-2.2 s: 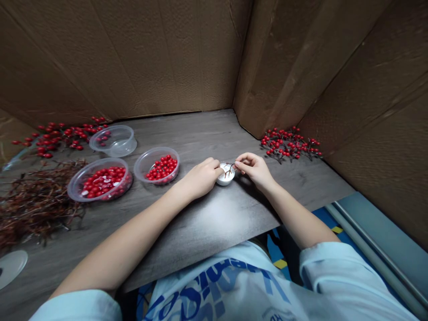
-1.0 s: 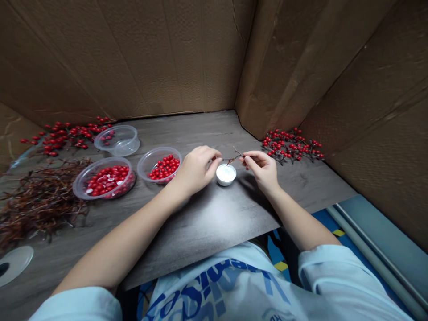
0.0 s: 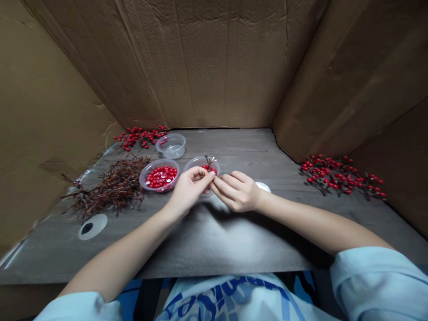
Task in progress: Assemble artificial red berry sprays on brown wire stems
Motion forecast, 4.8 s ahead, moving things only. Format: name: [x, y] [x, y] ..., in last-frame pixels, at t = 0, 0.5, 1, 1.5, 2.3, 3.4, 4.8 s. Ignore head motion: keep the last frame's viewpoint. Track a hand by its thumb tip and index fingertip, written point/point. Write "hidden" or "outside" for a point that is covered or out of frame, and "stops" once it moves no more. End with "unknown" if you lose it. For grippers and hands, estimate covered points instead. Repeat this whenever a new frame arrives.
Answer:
branched brown wire stem: [210, 167] [187, 164] [178, 166] [180, 166] [179, 167] [186, 169] [195, 173]
left hand: [218, 173]/[210, 178] [190, 165]/[185, 161] [181, 165]/[177, 162] [181, 165]/[179, 162] [181, 164]/[179, 163] [187, 168]/[187, 167] [195, 175]/[195, 174]
right hand: [219, 194]/[211, 187] [198, 188]/[189, 184] [205, 156]/[200, 159] [200, 175]/[196, 177] [200, 175]/[194, 175] [198, 171]/[196, 167] [202, 174]/[198, 170]

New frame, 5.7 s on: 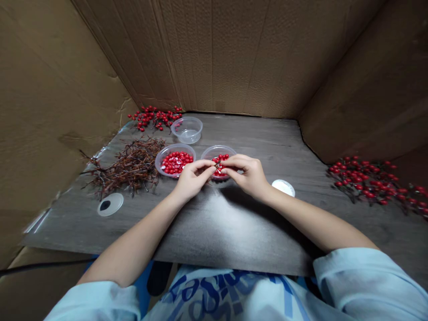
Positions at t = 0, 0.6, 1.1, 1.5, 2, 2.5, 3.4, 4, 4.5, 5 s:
branched brown wire stem: [217, 167] [205, 156] [199, 153] [199, 153] [205, 155] [210, 158] [211, 161] [209, 159] [205, 155] [202, 153]
red artificial berry: [220, 165] [212, 153] [207, 148] [207, 148] [211, 152] [213, 155] hidden hidden hidden hidden
red artificial berry: hidden hidden hidden hidden hidden [222, 152] [214, 160] [217, 155] [210, 153] [208, 150]
left hand: [218, 168]/[217, 167] [207, 158]/[206, 157] [201, 154]/[200, 153] [201, 154]/[201, 152] [205, 157]/[205, 156] [207, 160]/[208, 160] [209, 163]/[211, 163] [207, 161]/[208, 161] [204, 158]/[205, 158] [200, 156]/[202, 155]
right hand: [223, 169]/[218, 165] [225, 154]/[214, 143] [217, 161]/[212, 163] [215, 161]/[215, 163] [225, 153]/[220, 154] [226, 153]/[219, 152] [222, 165]/[212, 164] [222, 158]/[215, 155] [222, 157]/[219, 160] [223, 156]/[219, 159]

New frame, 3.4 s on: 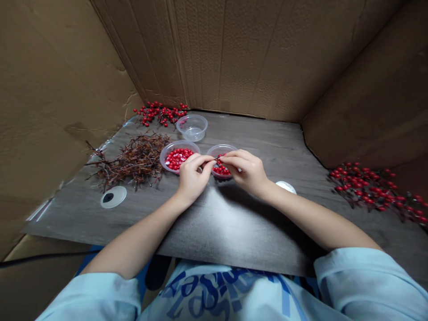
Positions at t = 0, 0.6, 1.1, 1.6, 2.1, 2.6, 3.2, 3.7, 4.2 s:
branched brown wire stem: [217, 160] [214, 157] [211, 153] [208, 151] [217, 158] [219, 160] [220, 161] [222, 163] [243, 171]
red artificial berry: [220, 159] [223, 153] [216, 152] [214, 148] hidden hidden hidden hidden hidden
left hand: [214, 161]/[216, 162] [212, 159]/[213, 159] [209, 156]/[210, 156] [206, 153]/[207, 153] [215, 161]/[215, 160] [216, 163]/[217, 162] [217, 164]/[219, 164] [219, 165]/[221, 165] [238, 174]/[242, 170]
right hand: [227, 164]/[218, 162] [228, 157]/[221, 154] [226, 156]/[223, 159] [228, 156]/[223, 158] [226, 171]/[225, 169] [226, 171]/[226, 170] [226, 171]/[226, 170] [227, 171]/[226, 170] [250, 169]/[246, 171]

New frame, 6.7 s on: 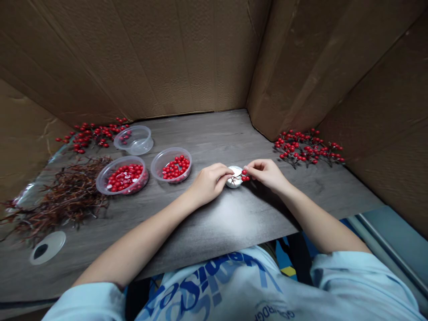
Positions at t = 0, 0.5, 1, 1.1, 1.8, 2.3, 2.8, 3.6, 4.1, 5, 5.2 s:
branched brown wire stem: [237, 177] [234, 172] [231, 169] [232, 171] [240, 177] [239, 176] [231, 168] [179, 176] [144, 171] [138, 168] [141, 169]
left hand: [230, 176]/[235, 175] [224, 172]/[229, 171] [215, 170]/[223, 168] [219, 170]/[227, 168] [234, 172]/[242, 173] [232, 170]/[240, 171] [214, 165]/[224, 162] [177, 180]/[175, 180] [146, 173]/[148, 176] [142, 170]/[142, 170] [144, 170]/[144, 170]
right hand: [242, 168]/[246, 174] [243, 164]/[246, 171] [236, 161]/[242, 168] [239, 162]/[243, 169] [245, 168]/[248, 174] [245, 168]/[248, 174] [238, 159]/[242, 167] [179, 164]/[185, 171] [178, 155]/[176, 158] [176, 166]/[176, 168] [176, 168]/[174, 170]

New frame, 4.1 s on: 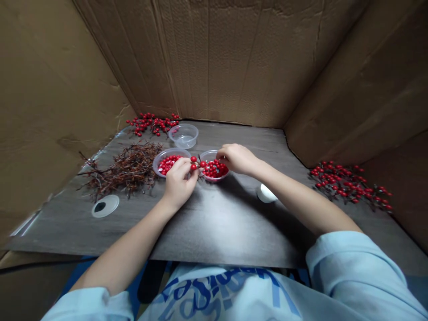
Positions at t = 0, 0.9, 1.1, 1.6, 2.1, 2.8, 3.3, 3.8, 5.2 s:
left hand: [200, 168]/[200, 171] [195, 164]/[194, 164] [197, 165]/[195, 165] [199, 167]/[198, 167] [199, 166]/[197, 166] [201, 167]/[199, 165] [204, 170]/[202, 169] stops
right hand: [223, 159]/[219, 161] [215, 168]/[212, 170] [214, 170]/[211, 171] [214, 173]/[210, 173] [215, 172]/[211, 174] [215, 163]/[209, 163] [213, 164]/[211, 158] [213, 167]/[211, 163] [211, 168]/[208, 160]

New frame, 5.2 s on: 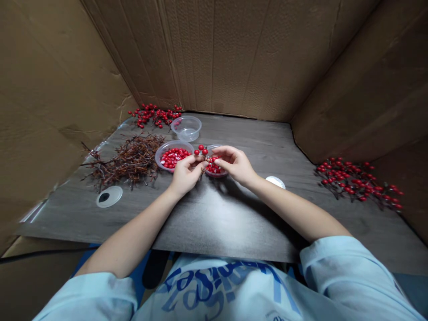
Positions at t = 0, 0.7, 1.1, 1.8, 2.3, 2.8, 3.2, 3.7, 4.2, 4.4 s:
branched brown wire stem: [204, 158] [207, 160] [208, 161] [207, 162] [207, 162] [209, 167] stops
left hand: [208, 163]/[206, 162] [213, 166]/[210, 166] [213, 168]/[210, 168] [212, 166]/[210, 165] [211, 167]/[211, 166] [210, 169]/[209, 173] stops
right hand: [214, 162]/[212, 154] [217, 154]/[218, 150] [216, 156]/[216, 152] [216, 159]/[212, 157] [217, 163]/[211, 161] [220, 164]/[212, 164] [220, 166]/[212, 165] stops

